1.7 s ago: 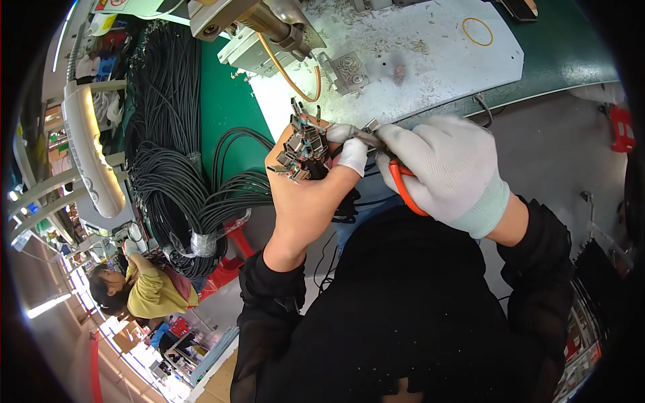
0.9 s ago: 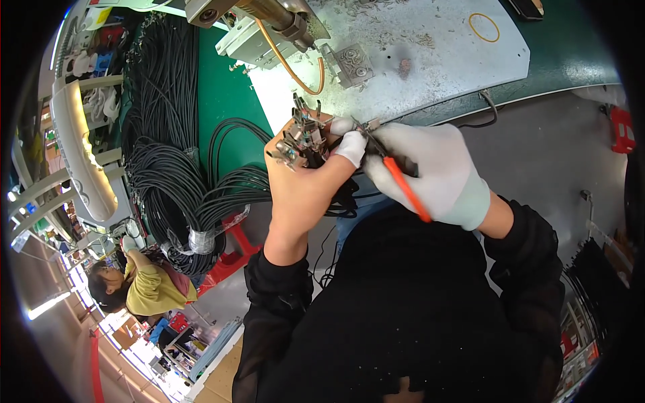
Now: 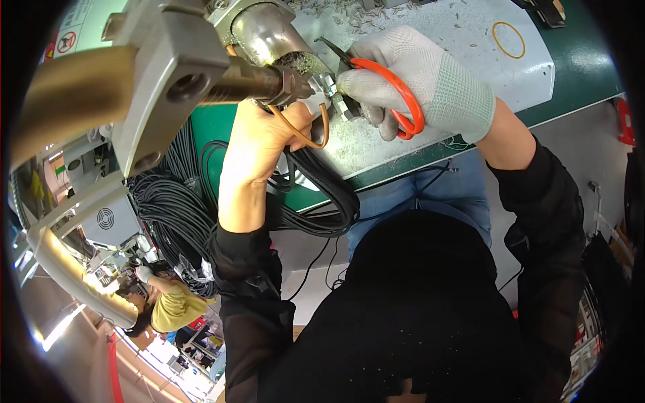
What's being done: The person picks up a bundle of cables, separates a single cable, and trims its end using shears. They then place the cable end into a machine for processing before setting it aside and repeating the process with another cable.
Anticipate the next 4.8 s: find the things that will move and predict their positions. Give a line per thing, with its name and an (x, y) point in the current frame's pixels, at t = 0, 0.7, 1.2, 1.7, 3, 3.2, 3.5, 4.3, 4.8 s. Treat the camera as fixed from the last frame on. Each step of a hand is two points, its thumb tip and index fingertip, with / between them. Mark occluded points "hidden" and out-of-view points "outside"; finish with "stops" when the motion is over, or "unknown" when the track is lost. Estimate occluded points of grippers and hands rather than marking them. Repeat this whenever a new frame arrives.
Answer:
orange-handled shears: (365, 65) (363, 67) (409, 87) (372, 217) (457, 208) (446, 223) (450, 228) (403, 204) (378, 76)
bundle of black cables with metal connectors: (300, 156) (306, 160) (283, 154) (318, 207) (360, 210) (341, 209) (366, 234) (321, 192) (306, 156)
single black cable: (324, 88) (329, 85) (358, 116) hidden hidden hidden hidden hidden hidden
single black cable: hidden hidden hidden hidden (420, 190) (409, 182) (421, 183) (375, 171) (325, 85)
left hand: (312, 101)/(309, 103) (308, 103)/(311, 104) (279, 117)/(285, 114) (325, 183)/(354, 178) (405, 208)/(397, 195) (394, 194)/(379, 183) (410, 203)/(396, 193) (369, 183)/(357, 173) (310, 105)/(308, 103)
right hand: (343, 98)/(365, 102) (349, 103)/(364, 106) (393, 105)/(403, 115) (372, 223)/(375, 201) (443, 199)/(454, 185) (444, 198)/(455, 184) (428, 235)/(437, 217) (390, 208)/(398, 194) (350, 102)/(375, 107)

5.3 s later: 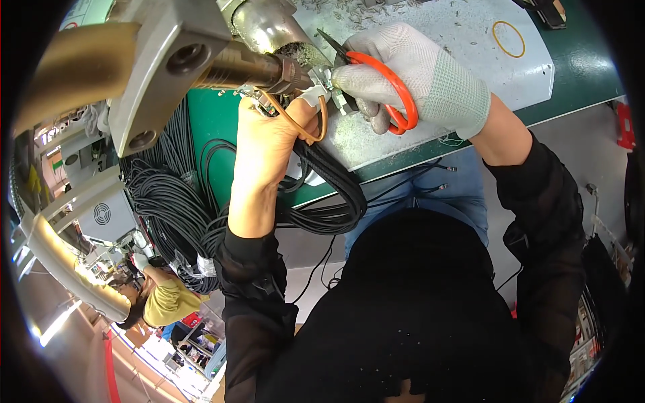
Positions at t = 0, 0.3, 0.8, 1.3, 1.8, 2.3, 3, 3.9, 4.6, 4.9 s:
orange-handled shears: (360, 58) (359, 61) (362, 59) (454, 171) (509, 181) (453, 188) (453, 215) (429, 237) (428, 174) (372, 67)
bundle of black cables with metal connectors: (306, 153) (308, 153) (308, 154) (292, 213) (316, 227) (343, 239) (383, 280) (343, 237) (293, 183) (304, 156)
single black cable: (324, 81) (326, 80) (322, 81) (395, 207) (477, 193) hidden hidden hidden hidden hidden
single black cable: hidden hidden hidden hidden hidden (397, 212) (424, 234) (397, 194) (333, 147) (328, 84)
left hand: (311, 97)/(310, 91) (309, 101)/(312, 91) (307, 101)/(313, 101) (321, 192)/(323, 179) (356, 214)/(357, 201) (394, 230)/(375, 199) (410, 252)/(416, 246) (391, 211)/(375, 204) (330, 164)/(325, 153) (311, 102)/(311, 97)
right hand: (336, 84)/(361, 95) (334, 83)/(358, 96) (338, 94)/(359, 95) (425, 194)/(430, 199) (481, 181)/(489, 175) (423, 217)/(428, 206) (432, 248)/(435, 252) (410, 235)/(413, 213) (405, 177)/(410, 173) (347, 84)/(372, 101)

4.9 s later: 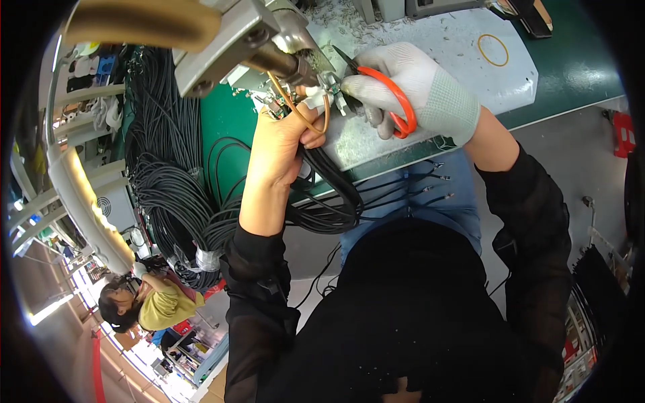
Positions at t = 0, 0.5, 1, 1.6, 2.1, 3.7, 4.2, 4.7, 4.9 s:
orange-handled shears: (370, 74) (361, 67) (358, 69) (495, 120) (447, 180) (413, 205) (382, 83) (361, 68) (361, 71)
bundle of black cables with metal connectors: (307, 151) (313, 148) (313, 153) (296, 177) (350, 217) (326, 188) (308, 155) (316, 153) (316, 155)
single black cable: (332, 88) (329, 83) (330, 86) (453, 154) hidden hidden hidden hidden hidden
single black cable: hidden hidden hidden hidden (398, 192) (386, 171) (333, 90) stops
left hand: (316, 103)/(316, 99) (321, 105)/(317, 94) (325, 104)/(316, 90) (326, 165)/(327, 162) (395, 206)/(393, 185) (372, 181)/(358, 171) (312, 111)/(308, 105) (323, 110)/(315, 96) (325, 114)/(317, 101)
right hand: (348, 86)/(369, 104) (341, 85)/(364, 97) (340, 92)/(362, 101) (467, 135)/(466, 130) (419, 188)/(430, 182) (398, 214)/(395, 200) (366, 98)/(384, 106) (340, 85)/(364, 100) (345, 93)/(359, 102)

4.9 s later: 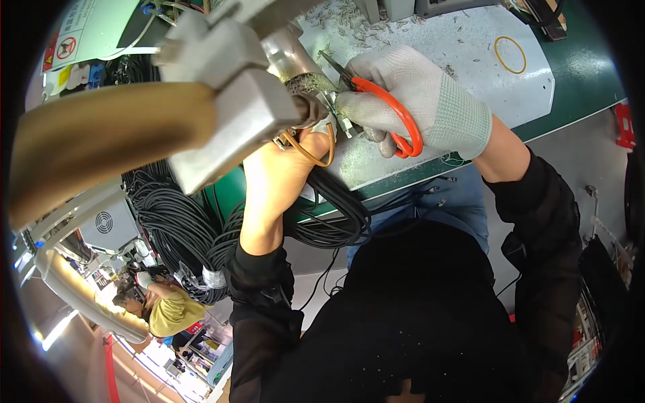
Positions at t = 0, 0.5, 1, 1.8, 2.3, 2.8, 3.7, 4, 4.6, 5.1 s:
orange-handled shears: (364, 85) (365, 84) (505, 148) (462, 222) (430, 241) (417, 238) (413, 235) (422, 236) (374, 78) (366, 77)
bundle of black cables with metal connectors: (317, 178) (318, 177) (303, 221) (359, 257) (346, 250) (345, 262) (316, 237) (325, 229) (309, 168) (315, 175)
single black cable: (330, 105) (329, 101) (464, 212) hidden hidden hidden hidden hidden hidden hidden
single black cable: hidden hidden hidden (412, 225) (399, 208) (379, 210) (384, 212) (386, 212) (335, 95) (334, 95)
left hand: (324, 133)/(315, 116) (321, 128)/(317, 120) (329, 210)/(335, 197) (405, 232)/(389, 226) (390, 229)/(362, 230) (385, 237)/(378, 226) (367, 237)/(352, 222) (372, 226)/(358, 219) (320, 109)/(319, 114) (329, 122)/(319, 113)
right hand: (347, 113)/(363, 120) (352, 122)/(356, 119) (486, 144)/(492, 125) (447, 224)/(445, 211) (434, 217)/(435, 207) (409, 256)/(415, 244) (393, 248)/(391, 244) (394, 251)/(399, 250) (353, 93)/(373, 110) (347, 100)/(372, 111)

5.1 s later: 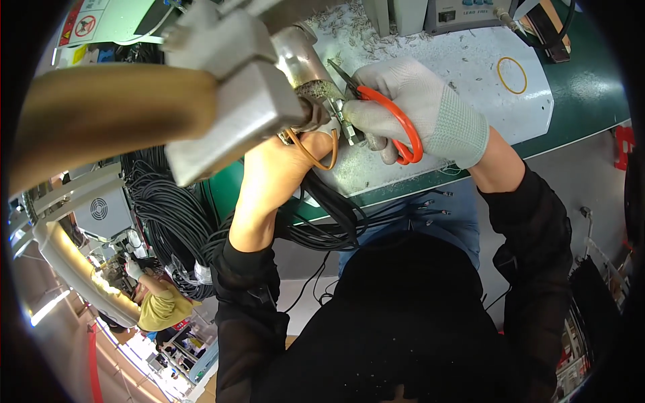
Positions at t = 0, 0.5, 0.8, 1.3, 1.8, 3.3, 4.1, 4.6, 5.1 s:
orange-handled shears: (368, 94) (368, 92) (389, 102) (436, 225) (464, 243) (435, 243) (416, 236) (378, 97) (371, 95)
bundle of black cables with metal connectors: (312, 183) (311, 182) (296, 175) (347, 250) (360, 267) (345, 250) (328, 216) (311, 179) (310, 177)
single black cable: (337, 108) (336, 108) (347, 121) hidden hidden hidden hidden hidden hidden
single black cable: hidden hidden hidden (386, 237) (425, 237) (402, 204) (388, 200) (339, 111) (336, 111)
left hand: (330, 133)/(321, 124) (326, 131)/(320, 118) (309, 134)/(312, 129) (391, 255)/(389, 242) (400, 243)/(394, 231) (384, 219)/(380, 214) (365, 208)/(358, 198) (327, 125)/(324, 122) (331, 125)/(323, 124)
right hand: (348, 114)/(371, 127) (346, 111)/(372, 125) (378, 120)/(393, 131) (415, 246)/(423, 227) (438, 243)/(432, 237) (420, 249)/(421, 230) (402, 238)/(403, 233) (356, 112)/(374, 132) (350, 114)/(368, 129)

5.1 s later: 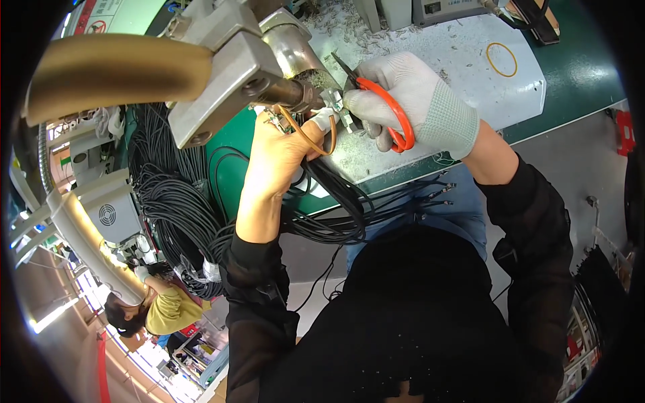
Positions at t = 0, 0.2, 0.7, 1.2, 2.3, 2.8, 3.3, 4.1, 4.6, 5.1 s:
orange-handled shears: (366, 85) (367, 87) (367, 85) (475, 165) (445, 219) (435, 222) (440, 218) (444, 230) (439, 228) (420, 213)
bundle of black cables with metal connectors: (313, 166) (317, 171) (316, 168) (341, 203) (359, 269) (344, 214) (346, 219) (346, 223) (352, 222) (336, 199)
single black cable: hidden hidden hidden hidden hidden (379, 205) (379, 202) (384, 205) (405, 194) (392, 184)
left hand: (331, 116)/(324, 116) (328, 118)/(322, 119) (326, 123)/(327, 125) (370, 201)/(368, 184) (403, 252)/(410, 250) (396, 207)/(376, 199) (393, 199)/(370, 200) (398, 204)/(381, 201) (399, 207)/(384, 197) (378, 200)/(370, 183)
right hand: (347, 102)/(366, 117) (348, 103)/(367, 119) (349, 102)/(368, 118) (449, 166)/(457, 152) (424, 246)/(424, 242) (445, 208)/(445, 193) (443, 211)/(445, 191) (430, 243)/(437, 225) (421, 239)/(416, 216) (405, 222)/(410, 215)

